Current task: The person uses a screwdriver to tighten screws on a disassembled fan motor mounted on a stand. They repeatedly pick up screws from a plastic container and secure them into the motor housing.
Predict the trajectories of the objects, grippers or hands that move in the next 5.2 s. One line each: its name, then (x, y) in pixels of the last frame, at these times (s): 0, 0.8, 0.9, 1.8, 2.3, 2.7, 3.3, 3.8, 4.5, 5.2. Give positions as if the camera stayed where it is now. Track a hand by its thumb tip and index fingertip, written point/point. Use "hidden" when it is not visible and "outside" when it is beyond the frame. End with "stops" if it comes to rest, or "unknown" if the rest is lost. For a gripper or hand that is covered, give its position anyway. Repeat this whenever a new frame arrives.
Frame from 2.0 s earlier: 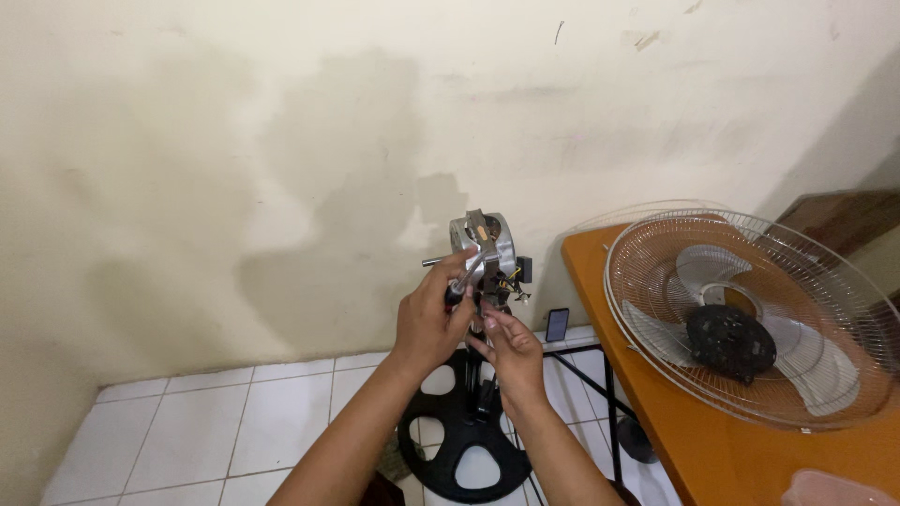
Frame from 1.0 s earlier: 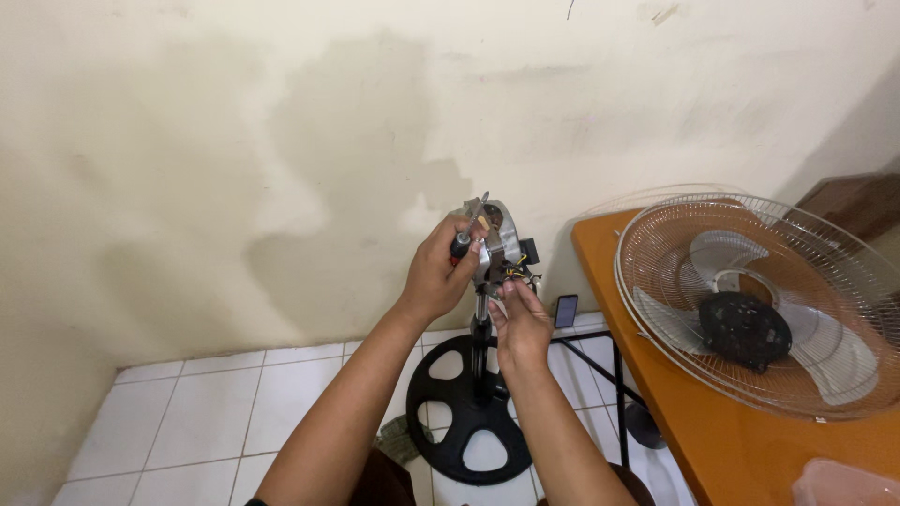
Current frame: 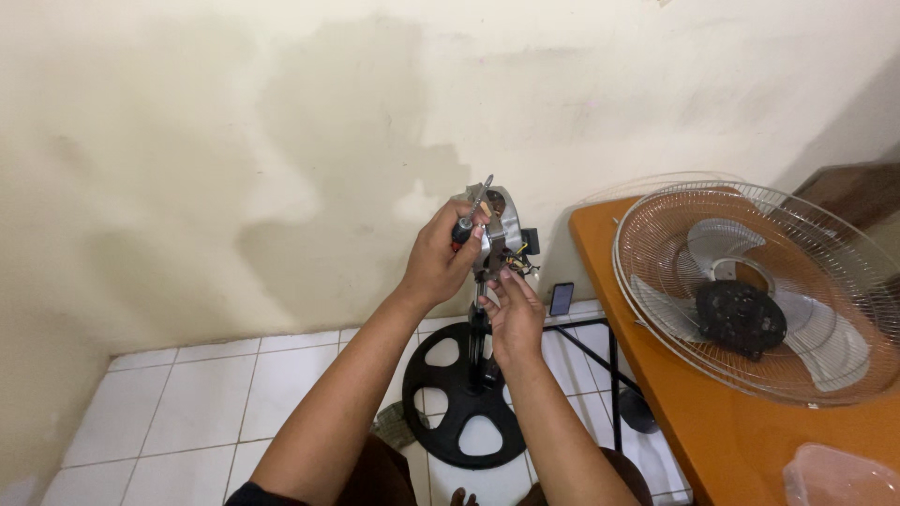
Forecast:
red and black screwdriver: (464, 225) (457, 212) (453, 213) (453, 273) (446, 270) (449, 277) (458, 283) (466, 292) (464, 292) (453, 292)
left hand: (478, 230)/(478, 219) (477, 216)/(475, 213) (473, 214)/(473, 213) (484, 273)/(456, 268) (483, 265)/(460, 264) (482, 265)/(471, 266) (483, 269)/(478, 264) (488, 281)/(483, 263) (485, 289)/(481, 262) (470, 290)/(470, 287)
right hand: (505, 276)/(501, 268) (498, 271)/(500, 264) (499, 269)/(503, 262) (500, 267)/(503, 256) (502, 264)/(503, 255) (502, 262)/(504, 252) stops

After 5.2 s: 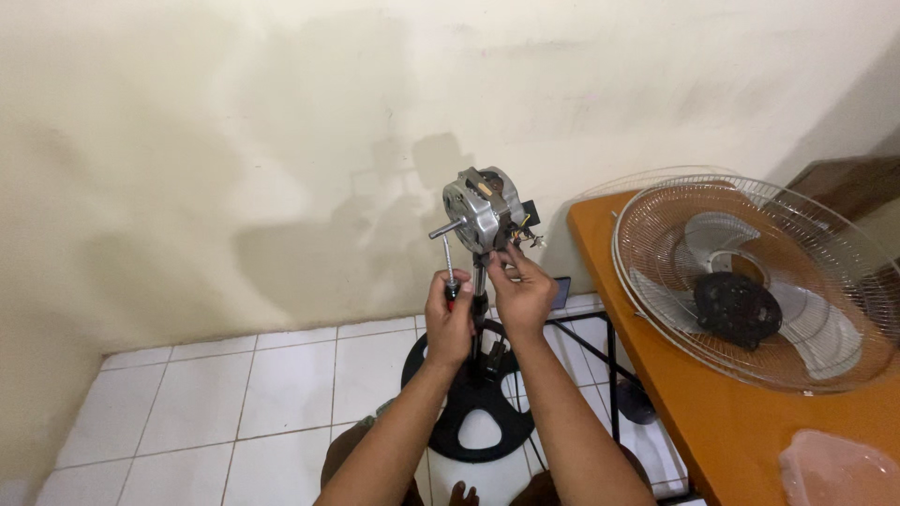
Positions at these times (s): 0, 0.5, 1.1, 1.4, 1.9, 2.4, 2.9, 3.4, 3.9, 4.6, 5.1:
red and black screwdriver: (451, 285) (439, 301) (445, 290) (444, 291) (442, 292) (440, 291) (437, 289) stops
left hand: (469, 283)/(468, 280) (446, 303)/(448, 296) (451, 289)/(451, 284) (451, 289)/(451, 285) (454, 289)/(457, 287) (458, 290)/(445, 280) (435, 292)/(431, 282) (427, 295)/(422, 283) (424, 295)/(417, 301) (420, 300)/(413, 294) (414, 298)/(412, 290)

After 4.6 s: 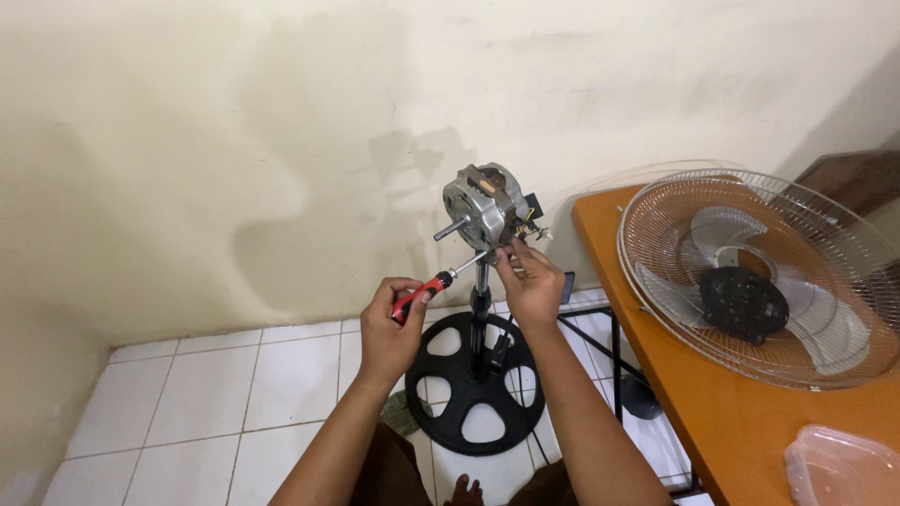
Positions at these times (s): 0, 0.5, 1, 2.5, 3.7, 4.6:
left hand: (425, 293)/(418, 287) (419, 290)/(417, 282) (409, 287)/(418, 282) (422, 295)/(420, 288) (404, 284)/(409, 280) (413, 293)/(414, 283)

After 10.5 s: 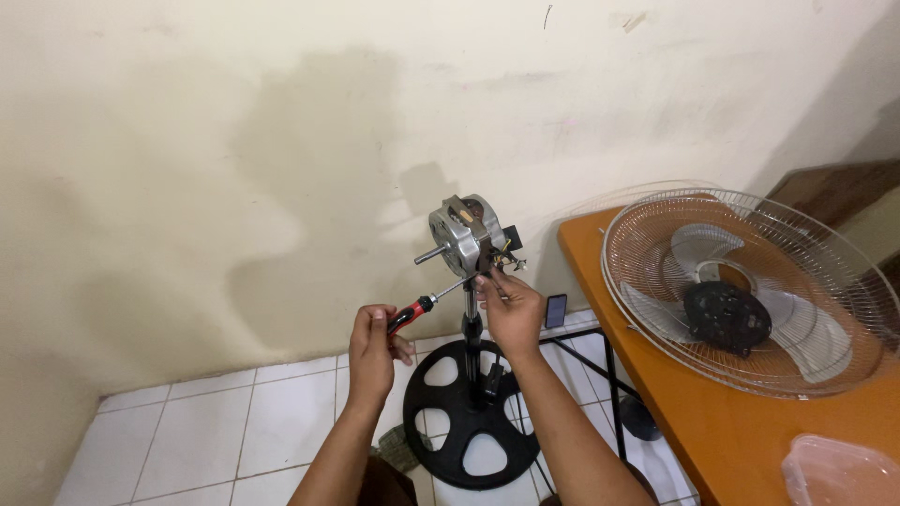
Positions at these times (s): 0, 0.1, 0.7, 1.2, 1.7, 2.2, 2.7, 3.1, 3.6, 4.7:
left hand: (379, 309)/(395, 313) (385, 316)/(396, 324) (385, 311)/(401, 312) (381, 309)/(395, 307) (397, 319)/(397, 304) (388, 314)/(400, 311) (409, 324)/(403, 318) (394, 315)/(404, 312) (417, 329)/(415, 322) (419, 332)/(421, 314)

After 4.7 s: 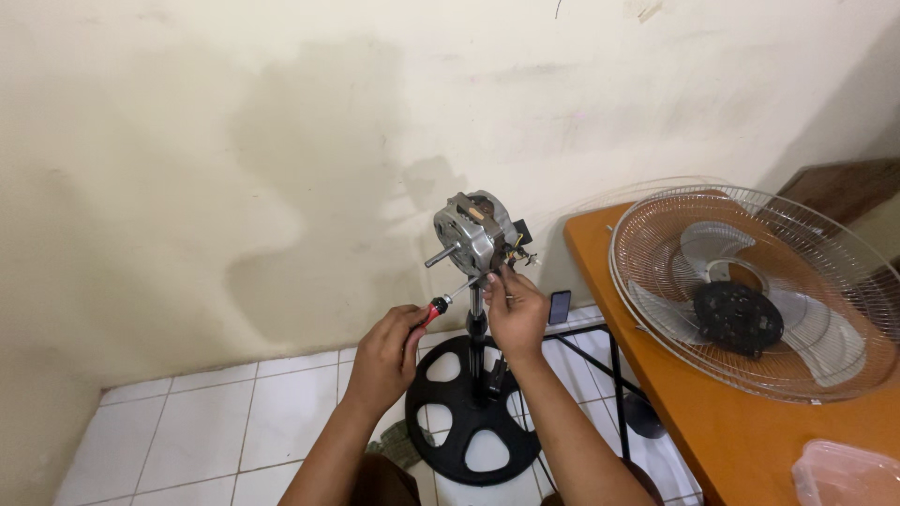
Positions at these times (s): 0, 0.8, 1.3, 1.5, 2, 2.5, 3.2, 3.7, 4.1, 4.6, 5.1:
red and black screwdriver: (437, 306) (437, 308) (441, 312) (444, 318) (407, 369) (309, 415) (397, 312) (429, 267) (445, 263) (541, 297) (681, 367)
left hand: (422, 328)/(424, 309) (435, 325)/(435, 306) (439, 329)/(435, 301) (441, 334)/(446, 296) (411, 381)/(408, 350) (310, 432)/(296, 402) (398, 330)/(397, 297) (428, 279)/(430, 246) (444, 275)/(449, 244) (536, 312)/(547, 279) (673, 380)/(690, 353)
right hand: (492, 275)/(494, 265) (492, 276)/(493, 266) (491, 279)/(494, 265) (490, 281)/(495, 263) (505, 283)/(506, 279) (468, 256)/(486, 185) (512, 241)/(480, 217) (510, 232)/(474, 216) (533, 241)/(502, 222) (653, 314)/(639, 286) (857, 451)/(856, 424)

